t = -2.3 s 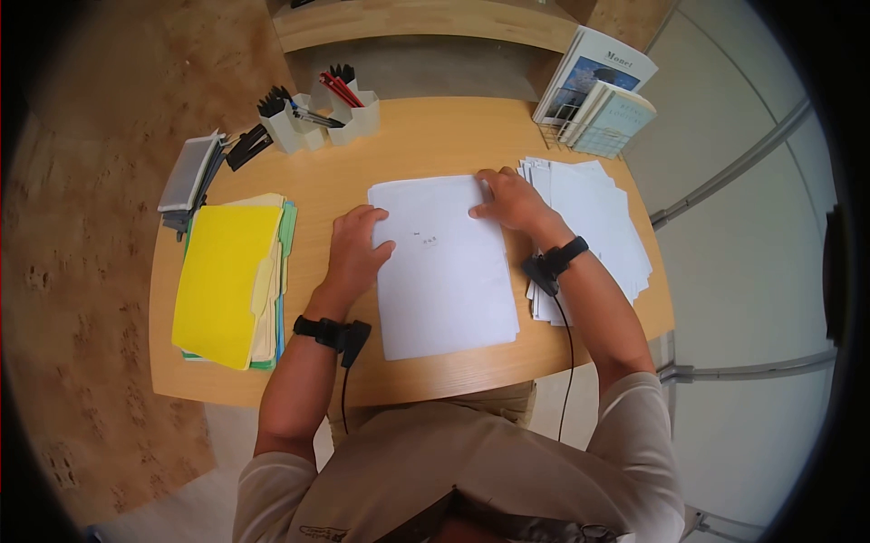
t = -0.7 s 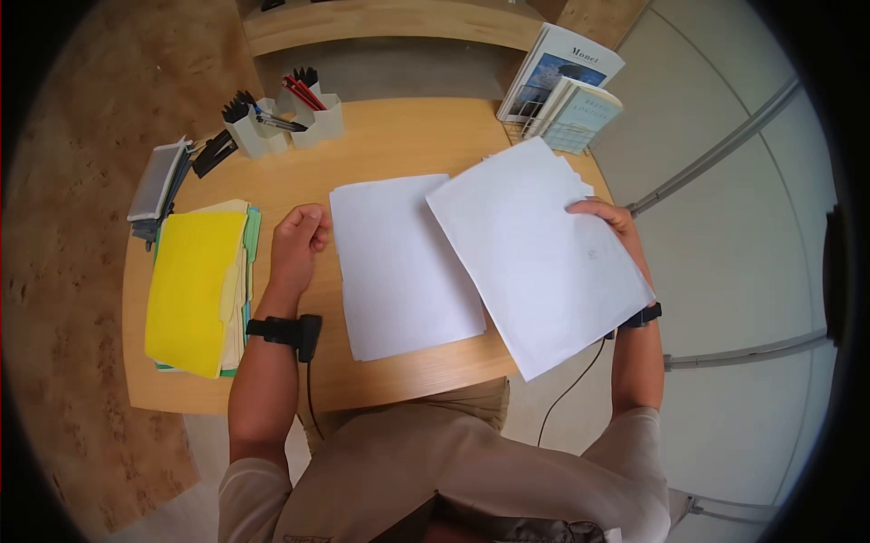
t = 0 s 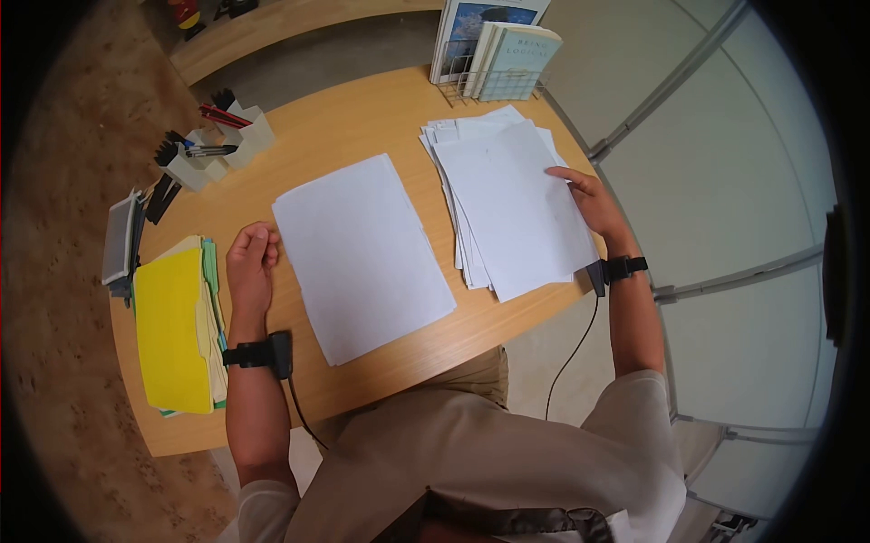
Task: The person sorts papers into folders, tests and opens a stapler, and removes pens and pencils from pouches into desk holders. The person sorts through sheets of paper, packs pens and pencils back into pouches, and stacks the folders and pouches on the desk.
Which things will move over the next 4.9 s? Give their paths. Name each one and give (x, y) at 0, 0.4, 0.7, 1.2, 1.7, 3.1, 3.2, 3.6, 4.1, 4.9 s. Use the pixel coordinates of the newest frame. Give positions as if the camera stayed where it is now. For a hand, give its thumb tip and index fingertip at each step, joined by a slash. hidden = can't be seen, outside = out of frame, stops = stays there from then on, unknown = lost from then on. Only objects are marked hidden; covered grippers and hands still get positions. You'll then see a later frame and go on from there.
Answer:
white sheet with handwriting: (517, 206) (516, 204) (590, 98) (517, 197) (504, 183) stops
blank white sheet: (363, 258) (363, 258) (363, 258) (363, 258) (363, 258) (363, 258) (363, 258) (362, 256) (352, 255) (344, 211)
left hand: (261, 228)/(271, 227) (263, 229)/(271, 227) (265, 230)/(274, 228) (266, 230)/(276, 229) (278, 235)/(278, 225) (284, 237)/(287, 234) (284, 238)/(287, 235) (284, 236)/(288, 234) (272, 228)/(262, 219) (263, 228)/(274, 235)
right hand: (567, 192)/(546, 176) (570, 177)/(560, 171) (617, 146)/(609, 145) (563, 181)/(562, 186) (548, 179)/(557, 165) (374, 190)/(385, 160) (375, 188)/(385, 157) (373, 189)/(371, 154) (358, 174)/(388, 169) (385, 172)/(382, 178)

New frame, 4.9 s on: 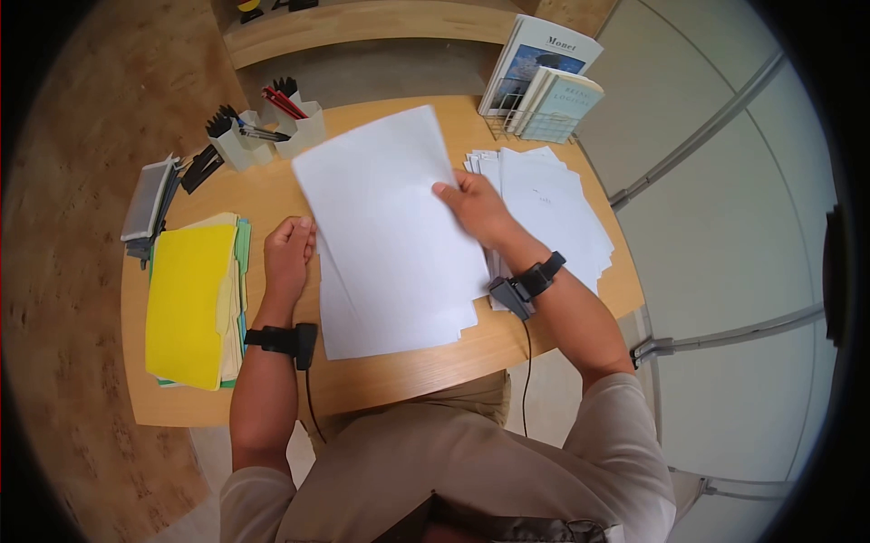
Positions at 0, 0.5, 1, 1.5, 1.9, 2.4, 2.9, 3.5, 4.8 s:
blank white sheet: (394, 217) (544, 223) (542, 214) (542, 214) (542, 214) (542, 214) (542, 214) hidden hidden
blank white sheet: (387, 333) (387, 333) (387, 333) (387, 333) (387, 333) (382, 266) (369, 247) (527, 215) (535, 212)
left hand: (308, 219)/(316, 228) (315, 225)/(320, 231) (331, 238)/(323, 219) (331, 239)/(327, 225) (332, 237)/(330, 228) (331, 237)/(329, 229) (318, 225)/(322, 220) (314, 221)/(320, 228) (323, 227)/(310, 208)
right hand: (437, 189)/(431, 194) (576, 204)/(572, 206) (465, 206)/(474, 192) (418, 203)/(431, 184) (421, 204)/(430, 184) (421, 199)/(432, 189) (414, 181)/(412, 187) (565, 193)/(557, 199) (404, 198)/(401, 187)

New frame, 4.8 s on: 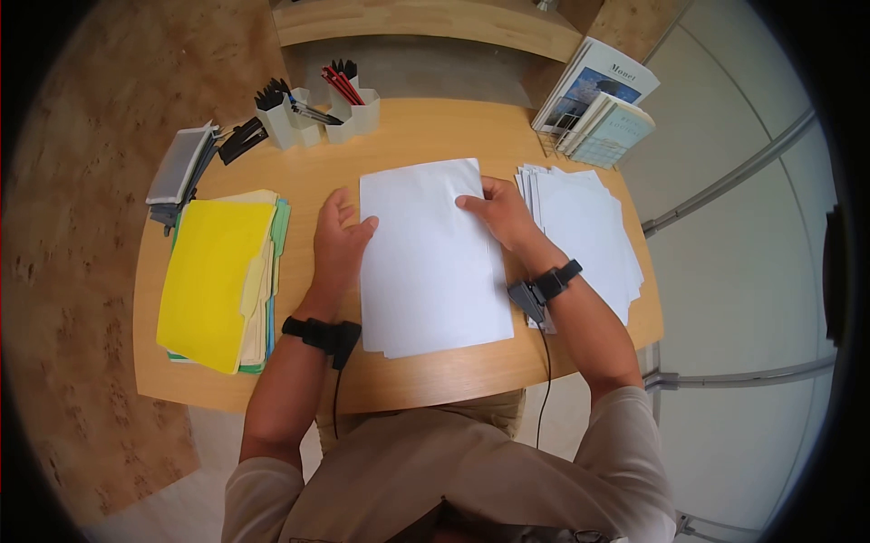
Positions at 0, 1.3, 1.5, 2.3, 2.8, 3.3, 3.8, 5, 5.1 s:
blank white sheet: (432, 254) (584, 247) (584, 247) (584, 247) (584, 247) hidden hidden hidden hidden
blank white sheet: hidden (442, 268) (442, 268) (428, 240) (440, 245) (576, 249) (589, 250) hidden hidden
blank white sheet: hidden hidden hidden hidden hidden (441, 268) (441, 268) (546, 243) (574, 245)
left hand: (371, 220)/(359, 199) (383, 243)/(369, 212) (382, 246)/(372, 218) (374, 217)/(380, 210) (371, 214)/(377, 228) (381, 227)/(370, 205) (383, 216)/(364, 191) (387, 230)/(372, 207) (386, 236)/(369, 205)
right hand: (459, 203)/(456, 191) (547, 237)/(553, 220) (484, 237)/(494, 218) (476, 204)/(471, 199) (490, 227)/(487, 232) (611, 229)/(609, 233) (491, 278)/(488, 249) (585, 231)/(581, 223) (610, 233)/(606, 224)

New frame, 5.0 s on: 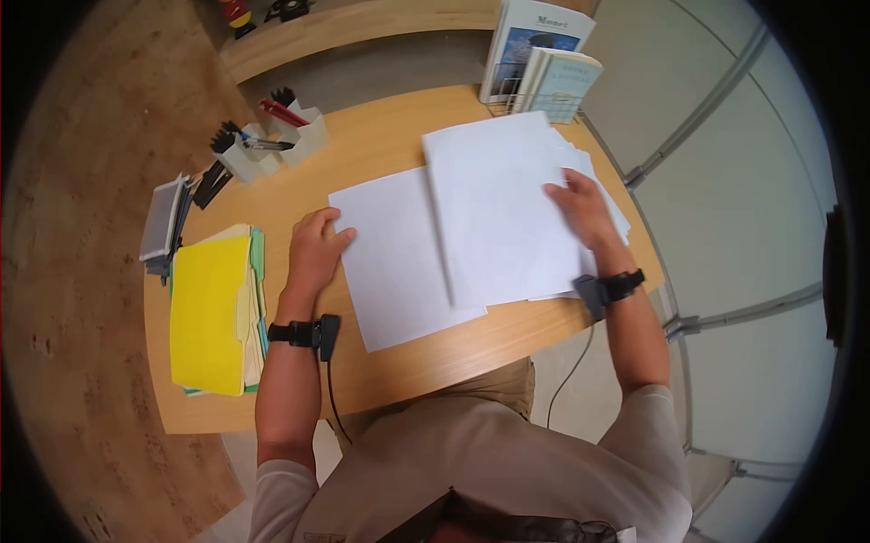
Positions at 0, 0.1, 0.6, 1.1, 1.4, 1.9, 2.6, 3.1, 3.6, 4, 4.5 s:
blank white sheet: (506, 210) (539, 205) (552, 215) (552, 215) (552, 215) (552, 215) hidden hidden hidden hidden hidden
blank white sheet: (401, 258) (401, 258) (401, 258) (402, 261) (396, 267) (398, 266) (556, 203) hidden hidden hidden hidden
stack of white papers: (598, 204) (598, 204) (598, 204) (598, 204) (598, 204) (598, 204) (598, 204) (531, 226) (499, 246) (498, 253) (496, 241)
left hand: (350, 235)/(333, 216) (352, 240)/(331, 215) (351, 247)/(343, 233) (352, 246)/(343, 238) (353, 246)/(343, 239) (351, 239)/(338, 222) (364, 235)/(365, 238) (407, 235)/(398, 226) (432, 236)/(412, 227) (439, 238)/(423, 227) (434, 244)/(418, 219)
right hand: (545, 188)/(541, 182) (576, 185)/(572, 177) (560, 196)/(560, 184) (444, 213)/(453, 193) (439, 223)/(436, 237) (430, 240)/(423, 238) (587, 186)/(593, 181) (563, 213)/(584, 205) (564, 236)/(560, 234) (566, 255)/(544, 246) (533, 256)/(516, 230)

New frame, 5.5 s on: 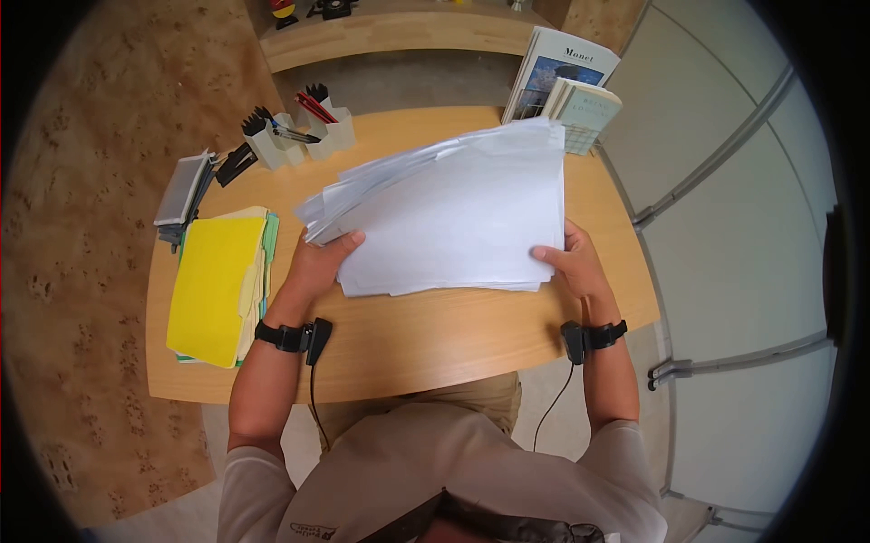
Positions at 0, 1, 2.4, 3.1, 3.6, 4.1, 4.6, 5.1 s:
stack of white papers: (449, 217) (441, 234) (448, 176) (443, 238) (432, 218) (434, 225) (435, 229) (448, 217)
left hand: (362, 234)/(359, 208) (368, 234)/(361, 199) (418, 260)/(423, 225) (398, 247)/(396, 218) (384, 220)/(380, 175) (383, 236)/(375, 196) (390, 249)/(384, 212) (402, 256)/(399, 233)
right hand: (534, 246)/(533, 221) (517, 244)/(524, 208) (515, 226)/(521, 199) (492, 237)/(495, 202) (490, 229)/(499, 182) (476, 248)/(483, 199) (470, 261)/(472, 211) (484, 237)/(483, 210)

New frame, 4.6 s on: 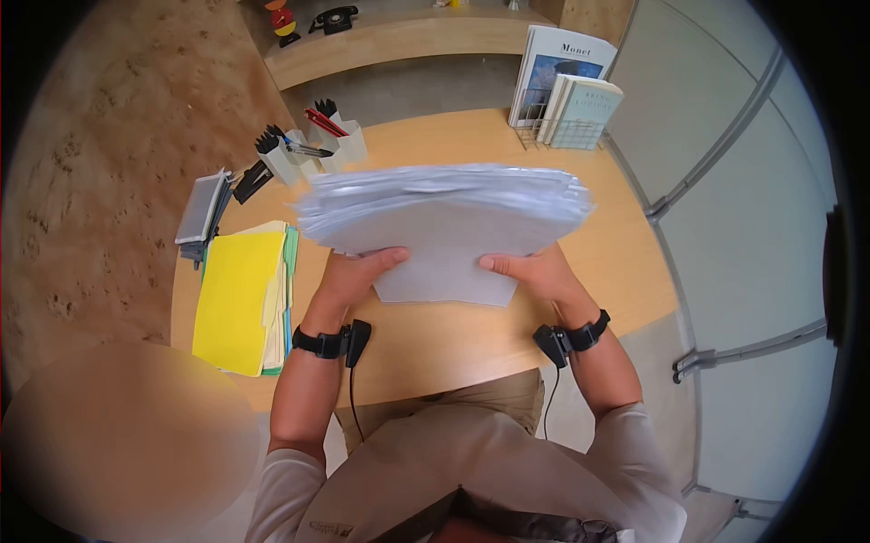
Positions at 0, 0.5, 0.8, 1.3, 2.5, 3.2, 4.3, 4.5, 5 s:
stack of white papers: (446, 233) (457, 221) (462, 230) (536, 233) (511, 247) (467, 379) (547, 148) (531, 131) (516, 124)
stack of folders with yellow top: (243, 300) (243, 300) (243, 300) (243, 300) (307, 293) (474, 247) (521, 238) (525, 229) (517, 239)
left hand: (405, 255)/(398, 220) (417, 261)/(414, 239) (425, 264)/(423, 258) (428, 286)/(421, 282) (274, 303)/(263, 290) (401, 244)/(408, 220) (459, 261)/(461, 224) (465, 263)/(465, 240) (466, 277)/(467, 257)
right hand: (482, 262)/(482, 214) (495, 238)/(493, 211) (505, 248)/(496, 232) (568, 257)/(561, 245) (548, 264)/(542, 252) (545, 265)/(538, 253) (573, 266)/(572, 224) (563, 264)/(567, 222) (554, 276)/(555, 235)

